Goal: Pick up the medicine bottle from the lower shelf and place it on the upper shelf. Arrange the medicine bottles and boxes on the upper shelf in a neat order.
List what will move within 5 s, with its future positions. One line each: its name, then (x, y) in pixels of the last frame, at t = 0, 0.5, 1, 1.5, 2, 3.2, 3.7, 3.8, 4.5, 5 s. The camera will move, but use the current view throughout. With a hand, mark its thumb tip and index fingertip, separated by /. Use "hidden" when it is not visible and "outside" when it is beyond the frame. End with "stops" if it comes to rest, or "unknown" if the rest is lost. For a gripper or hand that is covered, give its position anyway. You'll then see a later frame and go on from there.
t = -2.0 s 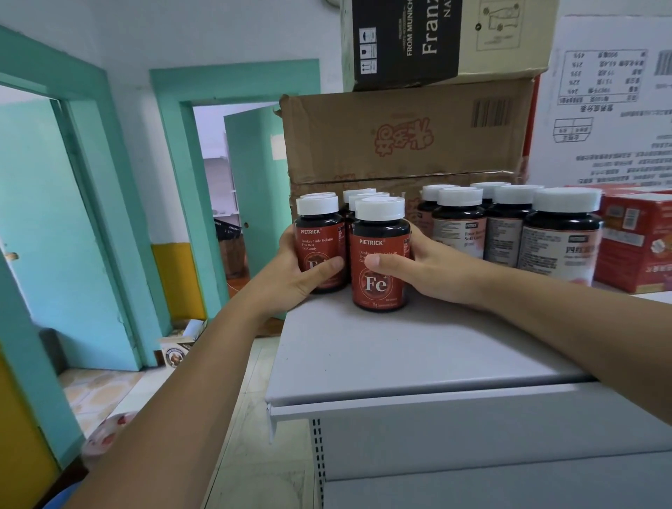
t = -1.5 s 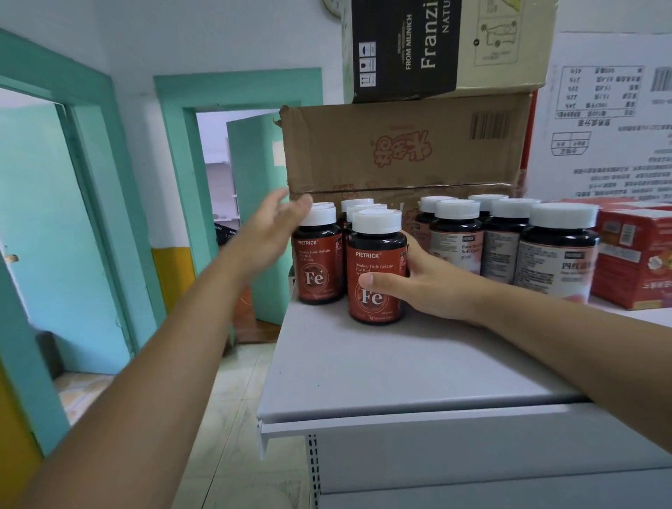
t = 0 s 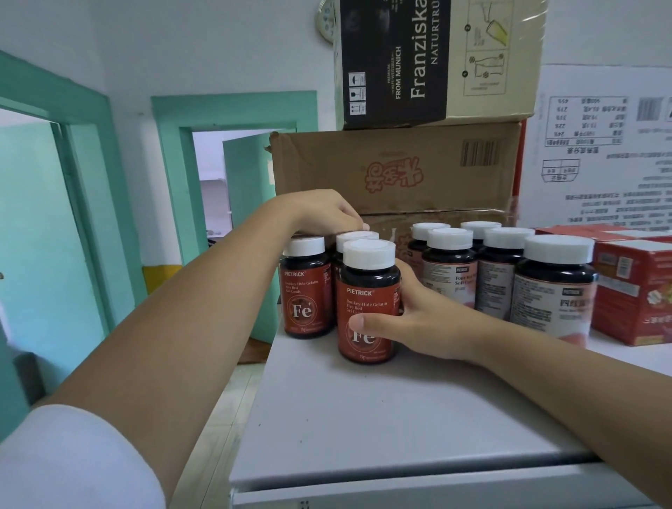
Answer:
red-labelled Fe bottle: (369, 304) (369, 307) (369, 307) (369, 308) (368, 307) (464, 285) stops
dark bottle with pink and white label: (553, 294) (553, 294) (553, 294) (553, 294) (553, 294) (576, 302) (547, 300) stops
left hand: (372, 225)/(370, 238) (371, 223)/(369, 237) (344, 207)/(331, 214) (329, 261)/(304, 228) (329, 259)/(310, 226) (471, 211)/(432, 213) (471, 213)/(466, 232) (468, 212)/(465, 224) (468, 216)/(453, 219) (465, 223)/(470, 223)
right hand: (348, 320)/(368, 246) (351, 322)/(368, 251) (349, 322)/(368, 252) (348, 327)/(365, 254) (349, 327)/(368, 256) (563, 318)/(540, 266) (539, 325)/(527, 245) (538, 326)/(524, 241) (539, 329)/(525, 241) (532, 329)/(524, 241)

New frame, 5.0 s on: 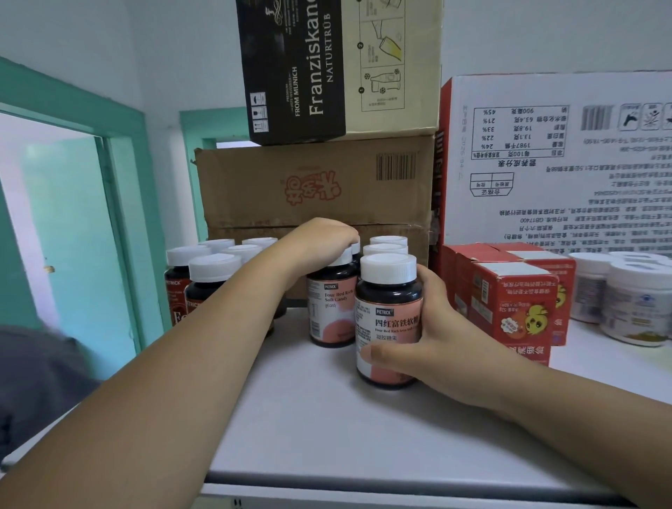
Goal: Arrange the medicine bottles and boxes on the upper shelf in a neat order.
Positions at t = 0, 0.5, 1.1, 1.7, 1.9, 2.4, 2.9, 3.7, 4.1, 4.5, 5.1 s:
dark bottle with pink and white label: (388, 321) (389, 320) (390, 320) (392, 319) (394, 319) (394, 320) (395, 319) (395, 321) (395, 320) (395, 319) (406, 320)
left hand: (354, 238)/(358, 238) (365, 228)/(373, 244) (394, 232)/(361, 260) (390, 224)/(363, 261) (381, 225)/(377, 253) (357, 227)/(353, 218) (352, 223)/(358, 222) (410, 233)/(401, 248) (411, 233)/(398, 244) (413, 234)/(394, 245) (414, 218)/(401, 231)
right hand: (368, 349)/(393, 258) (368, 347)/(398, 258) (369, 347)/(398, 253) (370, 339)/(392, 249) (375, 341)/(400, 259) (379, 348)/(401, 262) (381, 344)/(403, 260) (374, 345)/(403, 251) (376, 344)/(404, 254) (377, 344)/(404, 257) (388, 323)/(410, 264)

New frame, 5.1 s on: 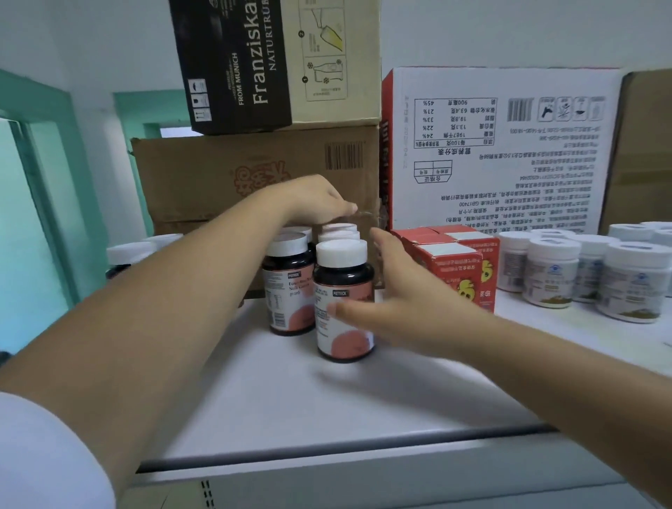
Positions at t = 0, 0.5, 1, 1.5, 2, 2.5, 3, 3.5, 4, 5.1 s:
red medicine box with cartoon: (454, 275) (454, 275) (454, 297) (451, 297) (465, 297) (472, 296) (453, 297) (481, 294) (458, 297) (451, 296)
red medicine box with cartoon: (481, 268) (481, 268) (480, 265) (480, 269) (485, 270) (475, 274) (470, 275) (469, 275) (470, 274) (476, 277)
left hand: (361, 206)/(351, 218) (455, 190)/(439, 193) (447, 207)/(434, 235) (443, 211)/(437, 239) (506, 264)/(452, 270) (527, 245)/(461, 251) (480, 208)/(442, 229) (511, 274)/(465, 242) (485, 305)/(460, 251) (482, 301)/(452, 258)
right hand: (336, 307)/(352, 250) (510, 251)/(495, 201) (471, 309)/(467, 238) (471, 305)/(470, 239) (488, 308)/(470, 234) (470, 277)/(465, 241) (462, 258)/(451, 237) (455, 276)/(446, 236) (459, 289)/(444, 242) (461, 291)/(447, 249)

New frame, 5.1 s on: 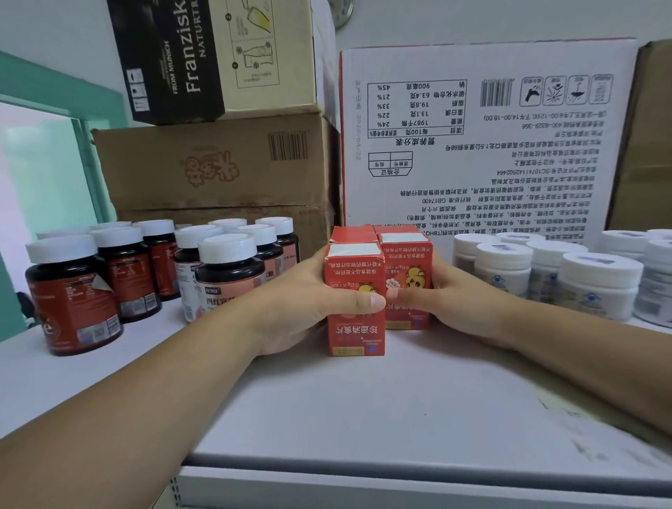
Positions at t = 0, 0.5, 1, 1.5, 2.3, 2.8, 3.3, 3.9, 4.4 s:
red medicine box with cartoon: (406, 282) (407, 281) (408, 265) stops
white bottle with gold-trimmed label: (596, 291) (596, 291) (596, 291) (596, 291) (587, 303) (581, 302) (584, 302) (592, 304) (590, 304)
left hand: (381, 309)/(378, 260) (390, 314)/(381, 260) (395, 242)/(365, 178) (575, 191)/(508, 157) (533, 239)/(466, 227) (539, 239)/(471, 238) (529, 241)/(469, 239) (527, 240)/(465, 235) (526, 242)/(464, 235)
right hand: (385, 296)/(384, 249) (389, 294)/(387, 270) (470, 272)/(447, 265) (568, 258)/(567, 201) (560, 306)/(523, 251) (554, 315)/(517, 251) (586, 319)/(536, 231) (602, 320)/(543, 227) (600, 317)/(542, 226)

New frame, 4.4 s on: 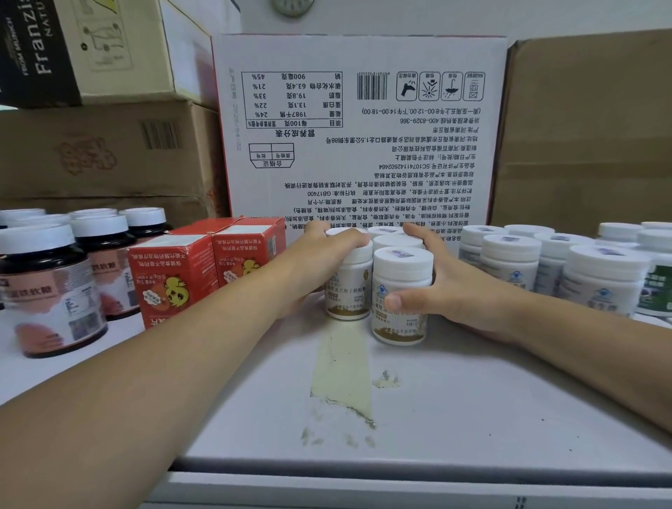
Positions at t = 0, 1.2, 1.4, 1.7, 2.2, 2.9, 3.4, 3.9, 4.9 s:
left hand: (370, 235)/(342, 228) (366, 232)/(341, 230) (368, 232)/(343, 232) (367, 231)/(349, 233) (366, 231)/(352, 233) (367, 240)/(358, 241) (371, 241)/(357, 240) (367, 238)/(356, 238) (376, 198)/(359, 179)
right hand: (392, 309)/(396, 221) (382, 304)/(392, 230) (382, 305)/(392, 229) (385, 307)/(394, 227) (393, 312)/(399, 219) (392, 305)/(403, 223) (387, 305)/(401, 222) (386, 311)/(404, 221) (417, 232)/(426, 177)

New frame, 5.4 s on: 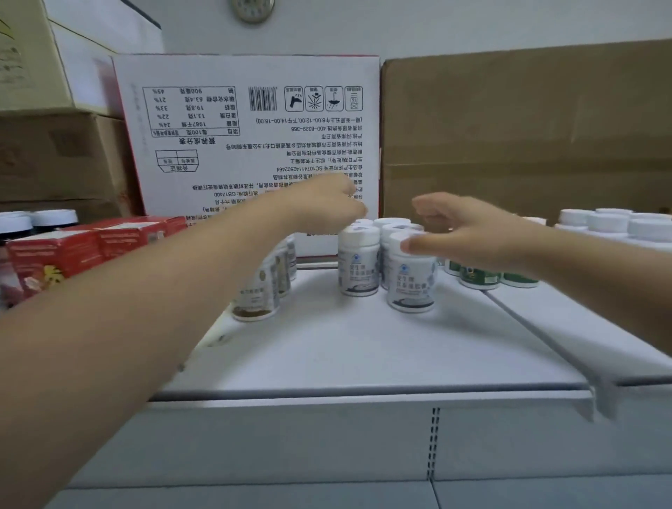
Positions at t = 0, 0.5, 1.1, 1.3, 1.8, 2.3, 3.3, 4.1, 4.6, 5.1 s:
left hand: (364, 205)/(357, 199) (381, 222)/(347, 221) (373, 222)/(356, 226) (377, 223)/(358, 224) (381, 244)/(365, 233) (368, 286)/(362, 241) (371, 290)/(366, 244) (371, 291)/(367, 245) (382, 271)/(339, 220) (504, 233)/(462, 198)
right hand: (400, 247)/(409, 209) (388, 272)/(404, 219) (388, 282)/(386, 225) (391, 284)/(388, 219) (396, 283)/(395, 215) (405, 283)/(403, 218) (394, 290)/(399, 217) unknown

